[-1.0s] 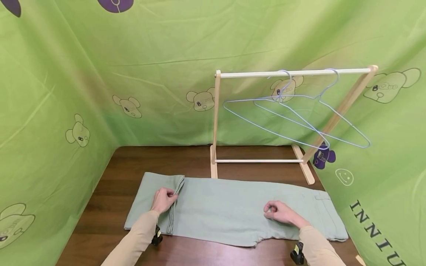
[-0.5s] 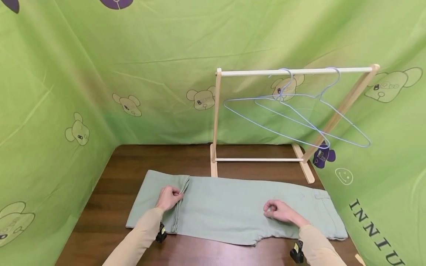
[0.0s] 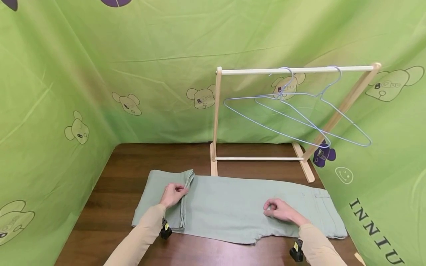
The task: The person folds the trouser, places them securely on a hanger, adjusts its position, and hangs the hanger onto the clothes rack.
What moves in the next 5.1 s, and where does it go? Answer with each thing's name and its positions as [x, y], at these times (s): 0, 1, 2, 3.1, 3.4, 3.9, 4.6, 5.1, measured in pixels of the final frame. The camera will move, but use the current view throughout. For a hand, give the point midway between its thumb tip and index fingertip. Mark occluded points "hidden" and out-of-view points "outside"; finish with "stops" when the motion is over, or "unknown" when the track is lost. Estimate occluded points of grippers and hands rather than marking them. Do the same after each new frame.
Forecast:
pale green trousers: [236, 208] [236, 208] [240, 209] [244, 207] stops
left hand: [198, 191] [208, 194] [219, 196] [178, 182] [171, 181] [168, 185] [172, 185] [174, 186]
right hand: [275, 212] [275, 212] [275, 211] [226, 197] [223, 197] [222, 197] [231, 188] [241, 192]

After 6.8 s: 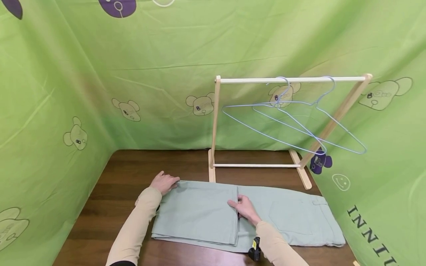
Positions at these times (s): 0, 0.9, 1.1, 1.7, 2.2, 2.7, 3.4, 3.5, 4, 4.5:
left hand: [188, 185] [188, 187] [190, 186] [193, 184] stops
right hand: [242, 203] [252, 197] [254, 195] [254, 198] [256, 198] [256, 203] [259, 204] [259, 200] [260, 191] [261, 194]

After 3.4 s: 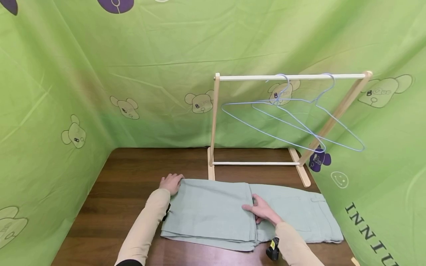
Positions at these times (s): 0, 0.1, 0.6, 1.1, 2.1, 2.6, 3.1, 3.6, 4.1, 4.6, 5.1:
left hand: [194, 181] [195, 181] [197, 181] [194, 181] [185, 201] [187, 207] [185, 202] [185, 204] [185, 204] [188, 202] [193, 178]
right hand: [258, 202] [258, 198] [259, 189] [260, 192] [257, 209] [258, 208] [259, 206] [259, 205] [266, 204] [273, 204] [275, 202]

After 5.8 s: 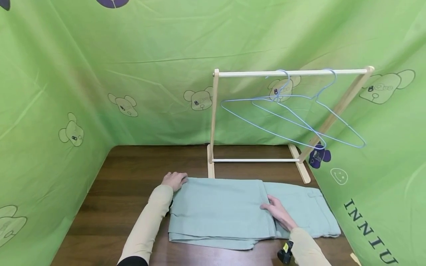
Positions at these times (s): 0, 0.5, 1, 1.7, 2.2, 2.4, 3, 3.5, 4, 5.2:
pale green trousers: [250, 211] [240, 209] stops
left hand: [198, 181] [181, 186] [174, 222] [173, 218] [171, 217] [171, 214] [171, 208] [170, 208] [171, 209] [175, 207]
right hand: [271, 201] [262, 200] [264, 202] [265, 203] [265, 203] [264, 205] [265, 201] stops

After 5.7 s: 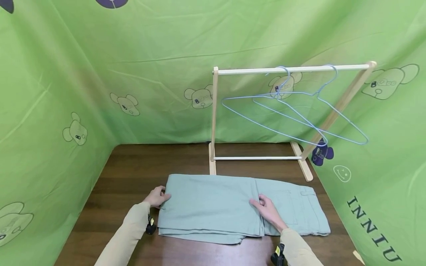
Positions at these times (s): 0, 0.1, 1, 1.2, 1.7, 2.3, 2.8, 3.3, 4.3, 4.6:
left hand: [179, 194] [180, 193] [178, 191] [181, 189] [186, 191] [188, 194] [188, 201] [184, 204] [181, 215] [180, 214]
right hand: [264, 201] [266, 200] [265, 198] [268, 198] [277, 193] stops

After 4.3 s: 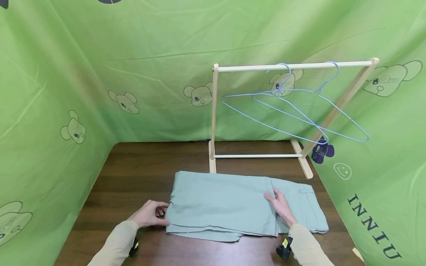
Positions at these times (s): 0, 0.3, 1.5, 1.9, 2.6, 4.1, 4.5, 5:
left hand: [181, 213] [180, 212] [177, 204] [172, 211] [172, 214] [173, 215] [171, 220] [176, 208]
right hand: [279, 190] [279, 190] [266, 188] [206, 223] [194, 219] [221, 171] [225, 171] [232, 167]

